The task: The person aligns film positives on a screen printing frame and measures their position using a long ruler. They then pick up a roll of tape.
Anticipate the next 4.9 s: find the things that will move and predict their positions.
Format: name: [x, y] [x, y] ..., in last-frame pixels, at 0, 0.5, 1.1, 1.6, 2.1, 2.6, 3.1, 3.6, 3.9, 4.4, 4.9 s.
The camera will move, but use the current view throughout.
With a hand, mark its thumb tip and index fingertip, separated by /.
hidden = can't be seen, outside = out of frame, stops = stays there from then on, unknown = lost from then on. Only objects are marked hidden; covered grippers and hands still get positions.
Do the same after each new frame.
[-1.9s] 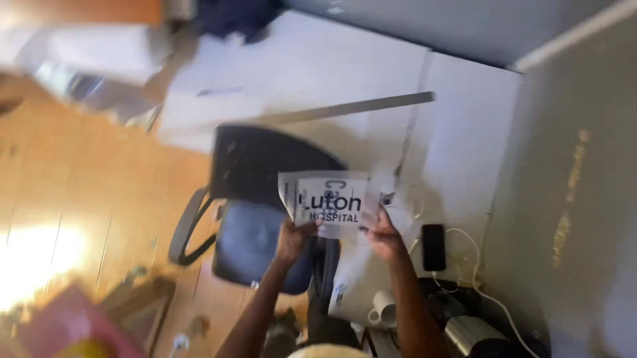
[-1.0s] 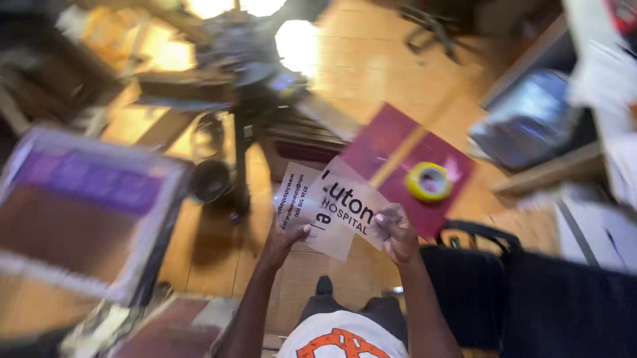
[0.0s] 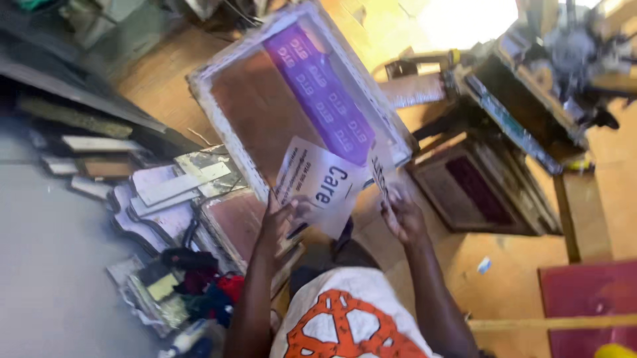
"Luton Hospital" film positive: [381, 179] [314, 147] [311, 170] [295, 168] [302, 154] [295, 157] [290, 137] [283, 128] [285, 125] [294, 130] [290, 123]
"Care" film positive with contact details: [318, 187] [274, 137] [266, 108] [267, 107] [267, 105] [266, 98] [261, 82] [261, 69] [262, 68] [266, 71] [265, 84]
left hand: [293, 200]/[281, 183] [261, 158]/[245, 139] [249, 111]/[234, 96] [245, 106]/[245, 101] [241, 102]/[242, 96] [245, 97]/[244, 91] [246, 73]/[246, 71] [240, 63]/[239, 63] [240, 62]/[241, 60] [243, 52]/[244, 58] [243, 57]/[243, 65]
right hand: [390, 201]/[394, 189] [329, 164]/[335, 159] [311, 199]/[318, 199] [292, 194]/[304, 189] [297, 175]/[312, 172] [326, 153]/[331, 147] [313, 125]/[322, 107] [315, 120]/[328, 111] [305, 124]/[322, 124] [291, 129]/[299, 144] [302, 126]/[299, 133]

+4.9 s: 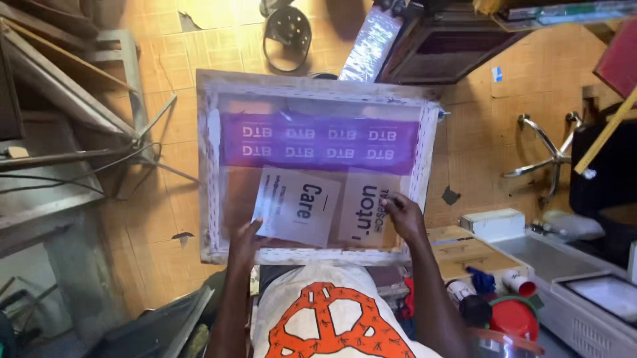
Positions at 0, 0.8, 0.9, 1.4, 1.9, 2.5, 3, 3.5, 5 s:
"Luton Hospital" film positive: [368, 209] [368, 206] [367, 204] [363, 204] [361, 207] [352, 206] [350, 206] [343, 205] [356, 211]
"Care" film positive with contact details: [297, 206] [296, 198] [292, 195] [286, 195] [279, 209] [277, 199] [274, 196] [269, 194] [290, 189]
long yellow ruler: [612, 124] [612, 124] [612, 124] [612, 124] [612, 124] [612, 124] [612, 124] [612, 124] outside
left hand: [260, 216]/[262, 218] [260, 209]/[260, 206] [259, 210]/[260, 206] [254, 194]/[254, 190] [232, 208]/[241, 208] [232, 197]/[244, 191] [245, 192]/[237, 163] [238, 188]/[229, 164] [576, 175]/[573, 166]
right hand: [382, 200]/[384, 205] [385, 199]/[388, 191] [386, 198]/[387, 190] [380, 200]/[381, 188] [388, 224]/[382, 221] [374, 222]/[367, 215] [367, 219]/[370, 207] [364, 218]/[367, 207] [568, 169]/[582, 172]

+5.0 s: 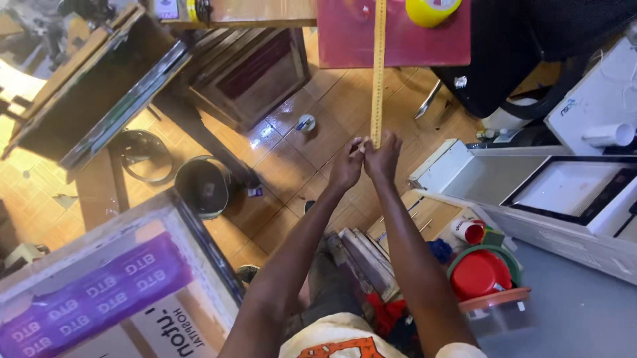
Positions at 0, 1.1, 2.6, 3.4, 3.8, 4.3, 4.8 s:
"Care" film positive with contact details: [99, 348] [99, 348] outside outside stops
long yellow ruler: [379, 45] [85, 282] outside outside outside outside outside
left hand: [365, 149]/[363, 138] [306, 245]/[318, 239] outside outside stops
right hand: [366, 140]/[383, 132] [340, 239]/[338, 234] [242, 303]/[265, 300] [240, 314]/[263, 308] [240, 315]/[263, 312] [240, 311]/[265, 308] [243, 309]/[266, 305]

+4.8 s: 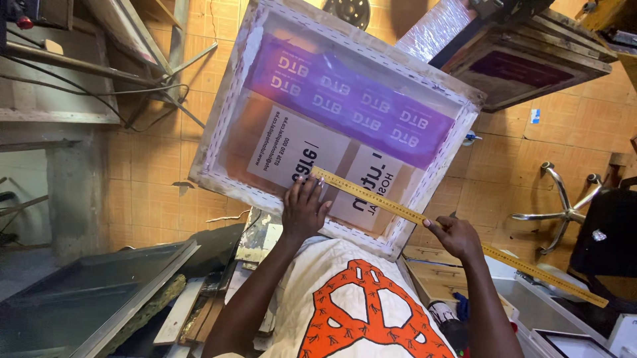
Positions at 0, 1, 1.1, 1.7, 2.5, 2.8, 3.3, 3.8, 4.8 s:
"Care" film positive with contact details: [298, 153] [311, 152] [314, 152] [322, 152] [329, 152] [328, 152] [327, 155] [314, 155] [311, 152]
long yellow ruler: [460, 236] [466, 235] [467, 236] [467, 235] [475, 238] [478, 239] [481, 240] [470, 237] [468, 239]
left hand: [330, 203]/[322, 181] [331, 200]/[322, 180] [332, 200]/[323, 180] [330, 197]/[322, 178] [327, 196]/[323, 178] [326, 195]/[324, 180] [326, 196]/[324, 181] [325, 198]/[322, 182] [273, 155]/[253, 147]
right hand: [427, 222]/[438, 235] [429, 220]/[432, 226] [430, 219]/[428, 221] [430, 219]/[425, 215] [428, 226]/[427, 211] [430, 225]/[427, 211] [425, 220]/[426, 211] [417, 214]/[427, 220] [417, 215]/[425, 221]

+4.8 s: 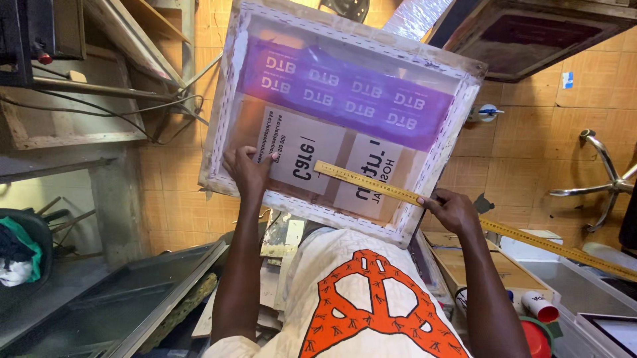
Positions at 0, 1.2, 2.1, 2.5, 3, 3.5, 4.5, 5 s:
left hand: [273, 156]/[252, 151] [281, 154]/[272, 153] [279, 154]/[271, 150] [281, 156]/[272, 152] stops

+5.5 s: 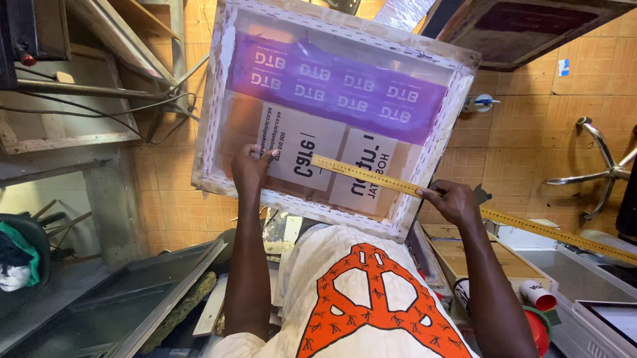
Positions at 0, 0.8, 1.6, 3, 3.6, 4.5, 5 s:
long yellow ruler: [479, 211] [487, 209] [493, 209] [477, 209] stops
left hand: [275, 153]/[261, 151] [328, 171]/[319, 159] [330, 170]/[324, 157] [322, 172]/[313, 160] [276, 150]/[252, 144] [268, 145]/[260, 148] [267, 145]/[260, 147]
right hand: [420, 192]/[429, 197] [420, 190]/[431, 193] [429, 203]/[431, 184] [425, 193]/[427, 189] stops

